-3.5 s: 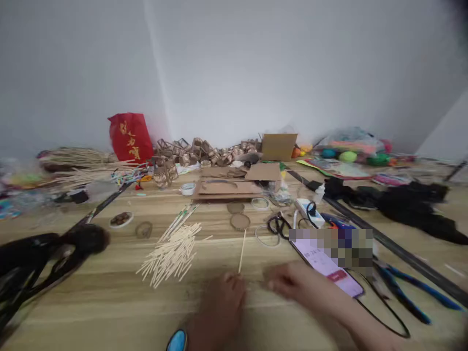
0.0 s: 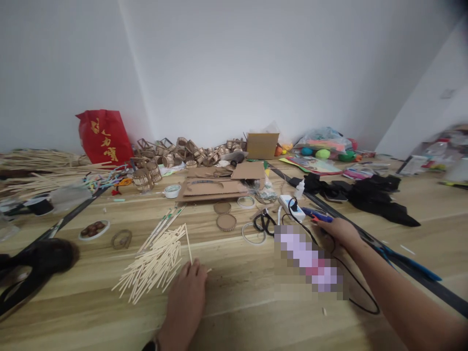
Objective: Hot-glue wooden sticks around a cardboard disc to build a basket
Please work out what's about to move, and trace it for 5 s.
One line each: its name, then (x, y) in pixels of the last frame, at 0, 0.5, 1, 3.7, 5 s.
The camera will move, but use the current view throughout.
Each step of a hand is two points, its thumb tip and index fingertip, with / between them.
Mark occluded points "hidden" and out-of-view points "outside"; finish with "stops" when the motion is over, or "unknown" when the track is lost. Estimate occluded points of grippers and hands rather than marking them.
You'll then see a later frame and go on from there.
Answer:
blue hot glue gun: (319, 215) (320, 215) (319, 218) hidden (204, 254)
smartphone with lit screen: (309, 259) (309, 259) (309, 259) (309, 259) (326, 259)
left hand: (199, 275)/(205, 273) (199, 275)/(205, 272) (200, 275)/(205, 272) (198, 275)/(205, 272) (220, 268)/(228, 280)
right hand: (316, 221)/(324, 232) (321, 221)/(326, 234) (300, 249)/(309, 234) unknown

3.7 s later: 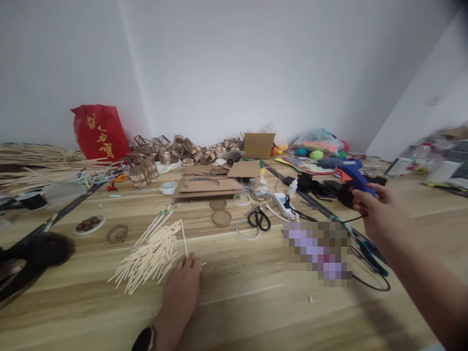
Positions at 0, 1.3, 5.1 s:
blue hot glue gun: hidden (198, 244) (249, 252)
smartphone with lit screen: (316, 253) (312, 251) (328, 238)
left hand: (192, 267)/(199, 265) (213, 258)/(220, 269) (260, 279)/(265, 285)

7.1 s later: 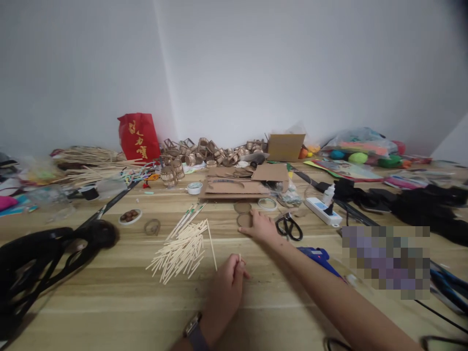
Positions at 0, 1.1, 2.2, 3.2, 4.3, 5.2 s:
blue hot glue gun: (317, 256) (319, 259) (304, 255) (291, 254) (286, 265) (286, 267)
round cardboard disc: (244, 221) (254, 256) (254, 262) (242, 257) stops
short wooden stick: (240, 258) (241, 253) (249, 256) (237, 255) hidden hidden
left hand: (241, 259)/(245, 273) (252, 266)/(244, 262) (251, 277)/(250, 260) (241, 273)/(238, 264) (242, 272)/(240, 255) (243, 272)/(240, 253)
right hand: (243, 228)/(252, 213) (328, 271)/(330, 272) (294, 261)/(297, 274) (281, 259)/(287, 275) (278, 273)/(288, 286) (275, 276)/(271, 276)

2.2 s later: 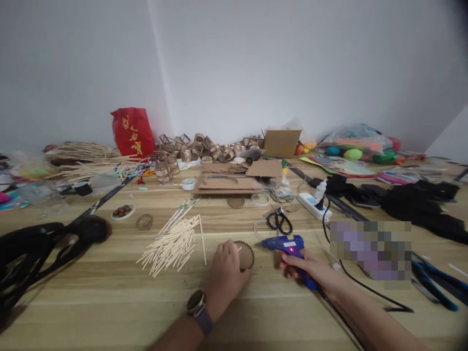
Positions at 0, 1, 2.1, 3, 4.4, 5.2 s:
blue hot glue gun: (289, 248) (277, 247) (272, 257) (272, 259) (267, 241) (262, 235)
round cardboard disc: (242, 255) (230, 250) stops
short wooden stick: (239, 250) (227, 248) hidden hidden hidden (238, 247)
left hand: (240, 270)/(240, 254) (230, 266)/(227, 257) (231, 265)/(229, 249) (232, 265)/(230, 247) (224, 243)/(228, 254) (231, 247)/(232, 231)
right hand: (280, 254)/(283, 267) (268, 252)/(274, 268) (263, 265)/(274, 277) (261, 268)/(259, 268) (273, 247)/(274, 254) (237, 246)/(237, 251)

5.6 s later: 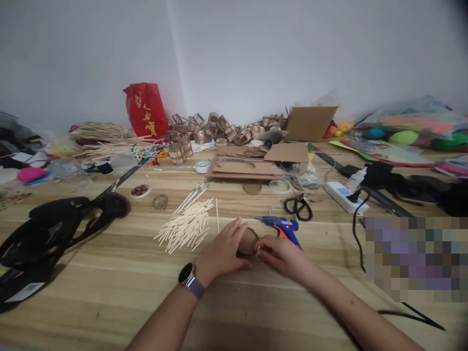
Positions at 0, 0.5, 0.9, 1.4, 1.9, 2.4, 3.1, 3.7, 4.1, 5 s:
blue hot glue gun: (284, 227) (284, 227) (284, 227) (284, 227) (283, 226) (286, 228) (292, 225) (297, 228) (296, 242) (289, 253)
left hand: (251, 268)/(249, 224) (251, 261)/(251, 225) (251, 261)/(252, 227) (252, 261)/(253, 229) (249, 262)/(250, 227) (255, 257)/(250, 226) (254, 259)/(249, 228) (250, 254)/(251, 227) stops
right hand: (260, 252)/(256, 256) (258, 252)/(255, 258) (257, 251)/(256, 258) (256, 249)/(257, 258) (280, 232)/(285, 239) (289, 241)/(291, 240) (290, 236)/(286, 235) (290, 233)/(290, 240) (286, 252)/(289, 260) (278, 262)/(270, 253)

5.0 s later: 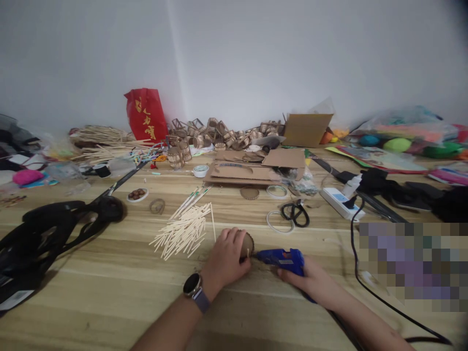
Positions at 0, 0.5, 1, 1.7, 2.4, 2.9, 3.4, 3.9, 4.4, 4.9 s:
blue hot glue gun: (284, 259) (284, 259) (284, 260) (284, 260) (284, 244) (284, 233) stops
short wooden stick: hidden hidden hidden hidden hidden hidden (256, 244) (259, 250) (254, 252) (253, 253)
left hand: (245, 258)/(249, 233) (245, 258)/(247, 233) (245, 258)/(247, 232) (245, 258)/(247, 232) (205, 227)/(206, 232) (201, 230)/(202, 233) (257, 245)/(252, 252) (251, 265)/(244, 228) (250, 264)/(248, 229) (251, 264)/(251, 233)

